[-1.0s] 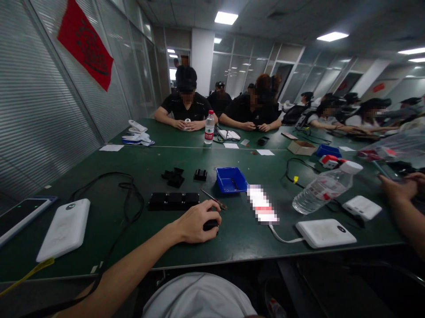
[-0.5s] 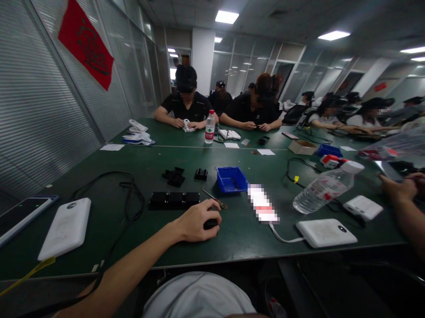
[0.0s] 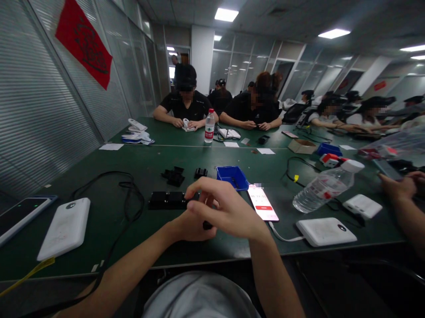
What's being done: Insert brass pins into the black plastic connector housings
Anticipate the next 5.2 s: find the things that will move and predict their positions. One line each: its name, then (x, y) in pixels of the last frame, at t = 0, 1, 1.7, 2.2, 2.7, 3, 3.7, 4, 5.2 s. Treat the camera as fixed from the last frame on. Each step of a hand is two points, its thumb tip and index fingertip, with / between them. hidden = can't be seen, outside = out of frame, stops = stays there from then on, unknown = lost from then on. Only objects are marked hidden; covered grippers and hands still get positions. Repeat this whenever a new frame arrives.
small screwdriver with amber handle: (218, 201) (222, 203) (238, 201) (226, 208) (225, 210) stops
right hand: (187, 206)/(184, 202) (232, 208)/(224, 200) (247, 198)/(239, 187) (235, 203)/(228, 193) (232, 208)/(225, 199) (232, 213)/(225, 204) (233, 212)/(226, 202) (230, 213)/(227, 199) (229, 209)/(226, 198)

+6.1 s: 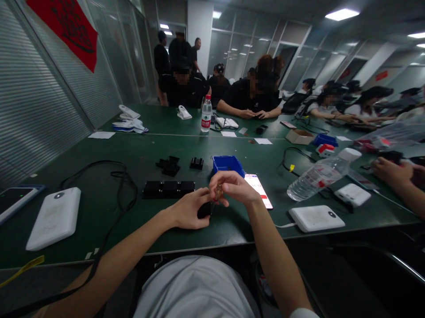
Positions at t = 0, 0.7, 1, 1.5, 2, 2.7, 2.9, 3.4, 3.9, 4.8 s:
right hand: (225, 187)/(213, 187) (219, 193)/(220, 185) (218, 194)/(220, 183) (212, 190)/(224, 182) (216, 196)/(217, 184) (221, 191)/(216, 187) (221, 195)/(222, 184) (222, 186)/(210, 185) (226, 179)/(220, 188) (214, 209)/(207, 194)

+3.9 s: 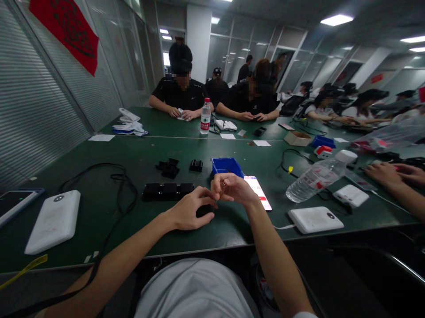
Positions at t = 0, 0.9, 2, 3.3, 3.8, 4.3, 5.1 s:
right hand: (224, 181)/(219, 190) (213, 211)/(206, 196) (212, 207)/(209, 203) (212, 204)/(216, 200) (214, 204)/(212, 198) (214, 209)/(208, 201) (215, 207)/(214, 202)

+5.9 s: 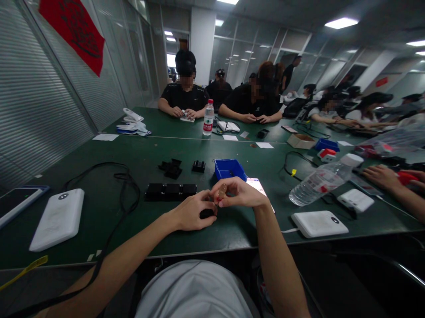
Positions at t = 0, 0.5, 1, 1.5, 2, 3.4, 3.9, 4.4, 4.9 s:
small screwdriver with amber handle: (220, 198) (219, 195) (220, 193) (221, 195) (222, 190) (222, 197) (225, 186) (245, 166) (232, 166)
left hand: (214, 219)/(215, 216) (215, 218)/(215, 216) (213, 219)/(216, 216) (212, 219)/(216, 216) (212, 219)/(215, 216) (213, 219)/(217, 215) (213, 218)/(217, 215) (215, 214)/(220, 200) (215, 213)/(220, 202)
right hand: (218, 207)/(211, 197) (217, 207)/(215, 201) (217, 208)/(210, 195) (217, 207)/(210, 195) (216, 206)/(214, 201) (218, 211)/(207, 195) (221, 195)/(218, 190) (240, 171)/(244, 164) (253, 160)/(239, 161)

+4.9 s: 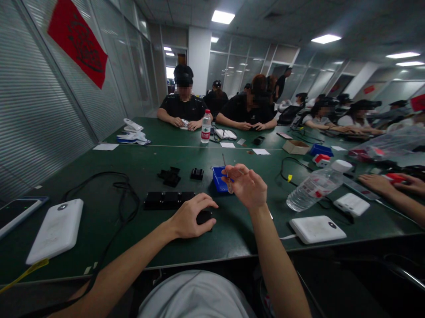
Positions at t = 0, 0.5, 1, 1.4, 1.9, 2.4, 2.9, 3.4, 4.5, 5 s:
small screwdriver with amber handle: (227, 175) (219, 180) (214, 205) (209, 200) stops
black plastic connector housing: (205, 216) (204, 220) (203, 221) (203, 221) (203, 221) (203, 221) (203, 218) (203, 219) (212, 178) (147, 212)
left hand: (214, 220)/(218, 209) (211, 213)/(216, 207) (205, 203)/(209, 202) (198, 196)/(196, 184) (187, 199)/(189, 179) (186, 199)/(192, 181) (187, 200)/(194, 181) (188, 198)/(196, 184) (213, 213)/(213, 217) (211, 227)/(216, 220)
right hand: (248, 168)/(235, 169) (239, 164)/(226, 173) (204, 189)/(204, 197) (203, 189)/(202, 199) (204, 191)/(201, 198) (208, 228)/(193, 205) (209, 234)/(191, 211) (210, 229)/(192, 212) (215, 182)/(206, 170) (148, 217)/(137, 205)

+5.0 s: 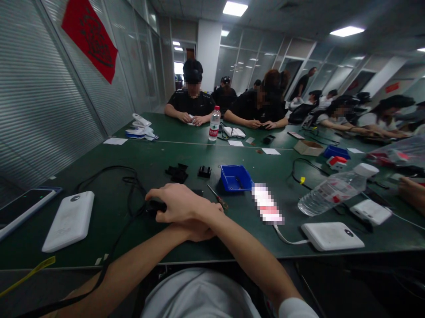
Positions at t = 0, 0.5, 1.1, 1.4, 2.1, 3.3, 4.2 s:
flat black plastic cover: hidden hidden hidden hidden hidden (181, 172) (173, 162)
left hand: (219, 226)/(223, 220) (220, 229)/(225, 226) (219, 229)/(226, 227) (218, 227)/(226, 226) (227, 230)/(229, 221) stops
right hand: (156, 213)/(146, 201) (157, 217)/(149, 210) (161, 218)/(151, 207) (159, 217)/(148, 206) (171, 179)/(171, 163) (178, 180)/(183, 169) (170, 165)/(174, 157)

